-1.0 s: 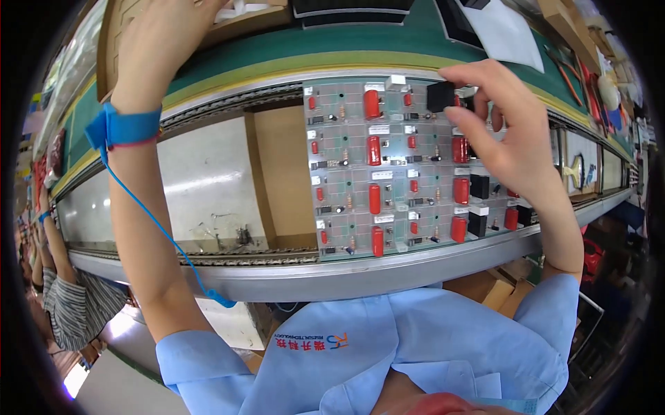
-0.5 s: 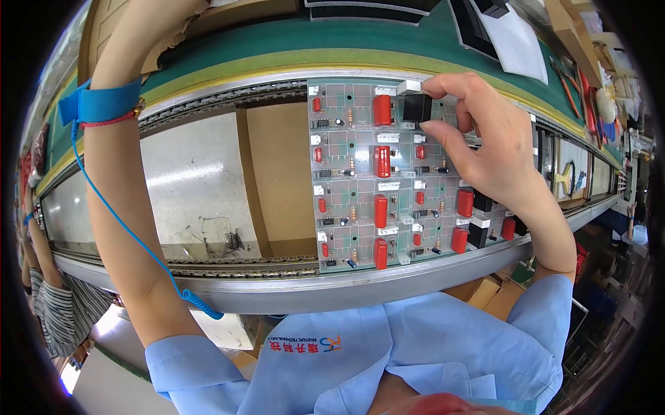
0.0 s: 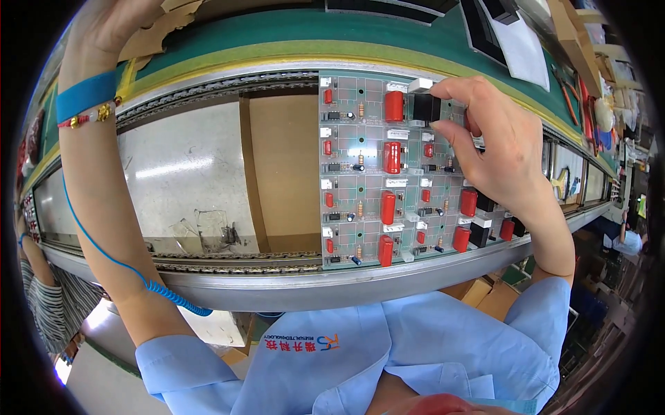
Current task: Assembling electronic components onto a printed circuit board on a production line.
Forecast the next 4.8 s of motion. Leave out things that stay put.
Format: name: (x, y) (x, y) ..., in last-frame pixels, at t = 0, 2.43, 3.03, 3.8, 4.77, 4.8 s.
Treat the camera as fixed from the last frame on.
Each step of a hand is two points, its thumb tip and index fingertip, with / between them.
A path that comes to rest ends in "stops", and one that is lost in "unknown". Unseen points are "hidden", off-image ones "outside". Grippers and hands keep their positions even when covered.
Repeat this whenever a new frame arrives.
black box relay: hidden hidden (438, 155) (424, 152) stops
small white block component: hidden (397, 128) (429, 124) stops
right hand: (449, 127)/(442, 97) (527, 151)/(509, 119) (449, 172)/(455, 135) (446, 164)/(441, 138) (453, 163)/(445, 139) (453, 162)/(444, 138)

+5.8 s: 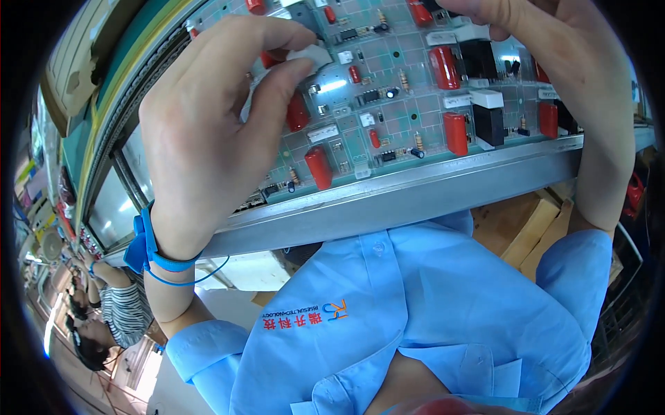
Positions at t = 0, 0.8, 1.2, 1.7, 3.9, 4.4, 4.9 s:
black box relay: hidden (448, 0) (445, 3) (497, 6) (505, 58) stops
small white block component: (310, 57) (342, 61) (349, 55) outside stops
small white block component: hidden hidden hidden hidden (363, 71) (471, 150) (528, 175)
left hand: (295, 67)/(301, 43) (300, 66)/(321, 52) (308, 59)/(327, 42) unknown
right hand: outside (496, 35)/outside (456, 19)/outside (514, 34)/outside unknown

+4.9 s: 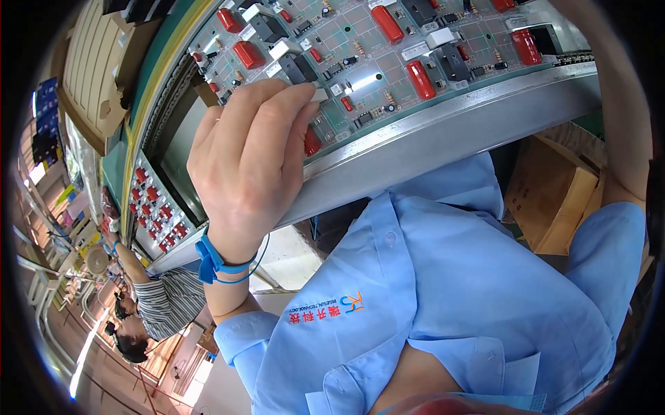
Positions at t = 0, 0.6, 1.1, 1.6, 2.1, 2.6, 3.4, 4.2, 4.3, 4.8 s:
green circuit board panel: (335, 44) (335, 44) (335, 44) (309, 26) (297, 5) outside hidden hidden hidden hidden
green circuit board panel: (154, 207) (154, 207) (154, 207) (154, 207) (154, 207) (154, 207) (207, 162) (273, 108) stops
left hand: (303, 105)/(304, 91) (183, 75)/(178, 56) (182, 79)/(174, 78) (143, 94)/(139, 91) (120, 131)/(116, 130) (156, 237)/(159, 239) (169, 207)/(169, 203) (174, 70)/(158, 65) (181, 60)/(170, 55) (176, 69)/(168, 63)
right hand: outside (400, 131)/(361, 97) (396, 115)/(349, 91) (293, 184)/(284, 172) (276, 120)/(263, 120) (422, 16)/(415, 14) outside outside outside outside

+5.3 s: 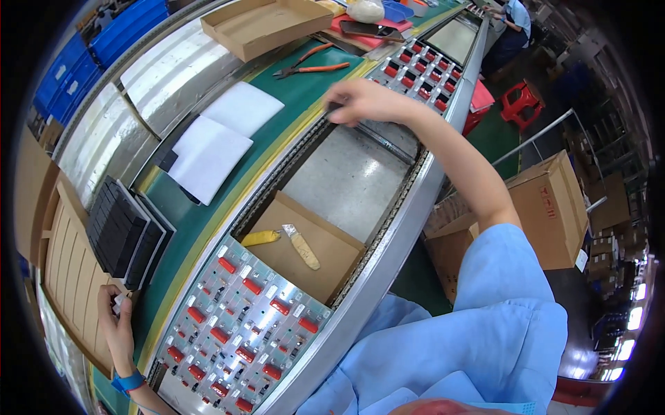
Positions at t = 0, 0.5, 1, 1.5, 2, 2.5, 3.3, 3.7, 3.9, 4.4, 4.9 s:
green circuit board panel: (421, 77) (421, 75) (434, 59) (435, 54) (415, 73) stops
small white block component: hidden hidden hidden (94, 318) (198, 264) (219, 234) (229, 236) (223, 233) stops
small white block component: hidden hidden hidden (100, 348) (193, 300) (201, 247) (178, 247) (165, 247) (175, 270) (169, 297) (194, 306)
small white block component: hidden hidden hidden hidden hidden hidden hidden hidden (182, 296) (184, 306) (173, 326)
black box relay: (332, 107) (402, 105) (418, 80) (379, 89) (292, 118) (282, 181) (286, 193) (252, 213) (245, 231) (246, 236) (244, 236)
black box relay: hidden hidden hidden hidden (305, 124) (297, 185) (303, 197) (261, 204) (251, 221) (251, 226) hidden
left hand: (126, 299)/(120, 296) (109, 282)/(106, 277) (105, 275)/(96, 271) (82, 324)/(90, 304) (182, 264)/(202, 256) (223, 238)/(215, 232) (230, 239)/(222, 227) (182, 230)/(184, 250) (171, 268)/(182, 246) (164, 300)/(176, 284) (176, 306)/(185, 293)
right hand: (331, 122)/(328, 114) (401, 111)/(396, 104) (416, 84)/(413, 79) (405, 55)/(392, 53) (300, 109)/(275, 118) (284, 176)/(275, 179) (291, 189)/(277, 188) (263, 224)/(253, 209) (259, 235)/(237, 223) (262, 230)/(235, 228) (259, 232)/(231, 230)

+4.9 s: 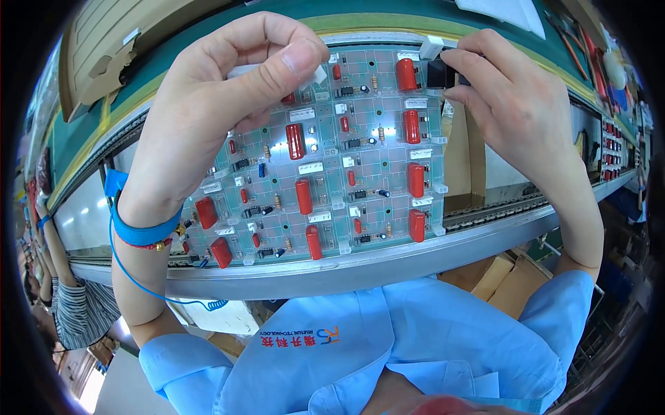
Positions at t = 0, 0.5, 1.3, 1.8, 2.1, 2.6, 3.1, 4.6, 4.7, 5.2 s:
small white block component: (315, 73) (347, 73) (437, 86) (433, 91) (434, 91) (436, 94) stops
small white block component: (243, 72) (261, 84) hidden hidden hidden hidden (359, 83) (442, 147) (443, 148) (446, 151)
black box relay: hidden hidden (526, 109) (513, 116) (499, 112) (486, 120) (447, 124) stops
left hand: (298, 47)/(315, 48) (349, 71)/(341, 65) (432, 91)/(429, 75) (423, 95)/(427, 81) (427, 94)/(426, 78) (434, 103)/(441, 84) (346, 45)/(364, 64) (408, 149)/(423, 135) (409, 148)/(424, 134) (392, 118)/(424, 108)
right hand: (461, 90)/(452, 56) (468, 86)/(447, 52) (510, 122)/(517, 91) (497, 131)/(500, 100) (495, 127)/(494, 90) (486, 127)/(486, 89) (457, 135)/(458, 114) (518, 126)/(521, 111) (518, 125)/(521, 111) (504, 111)/(497, 88)

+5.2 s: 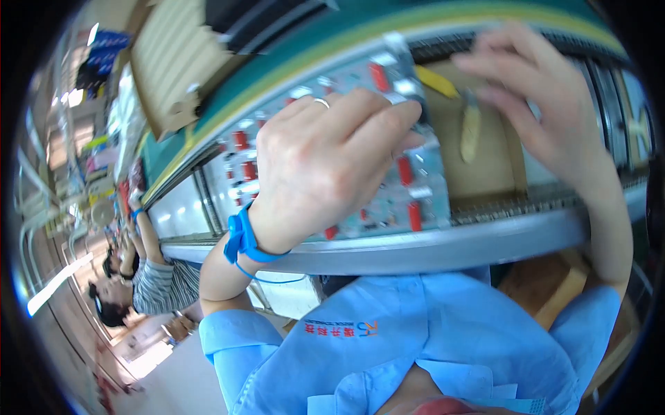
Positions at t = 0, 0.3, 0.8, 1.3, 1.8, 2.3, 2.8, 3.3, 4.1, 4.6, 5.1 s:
small white block component: hidden hidden hidden (229, 61) (230, 80) (234, 108) (248, 118) hidden hidden (342, 144) (427, 181)
black box relay: hidden hidden hidden outside (403, 11) (443, 158) (442, 165) (441, 165) (440, 159) (431, 157) (423, 152)
black box relay: hidden hidden hidden hidden hidden (473, 154) (472, 166) (475, 165) (488, 150) (484, 149) hidden
left hand: (363, 123)/(381, 108) (191, 84)/(181, 93) (229, 57)/(228, 46) (233, 61)/(229, 54) (193, 59)/(199, 48) (237, 118)/(223, 82) (251, 131)/(239, 96) (257, 141)/(250, 105) (268, 157)/(267, 123) (327, 156)/(331, 132) (410, 186)/(422, 174)
right hand: (495, 84)/(462, 63) (493, 96)/(468, 68) (489, 61)/(466, 37) outside outside (463, 170)/(450, 136) (470, 174)/(450, 143) (476, 172)/(452, 142) (483, 170)/(452, 141) (493, 156)/(449, 143) (486, 119)/(481, 76)

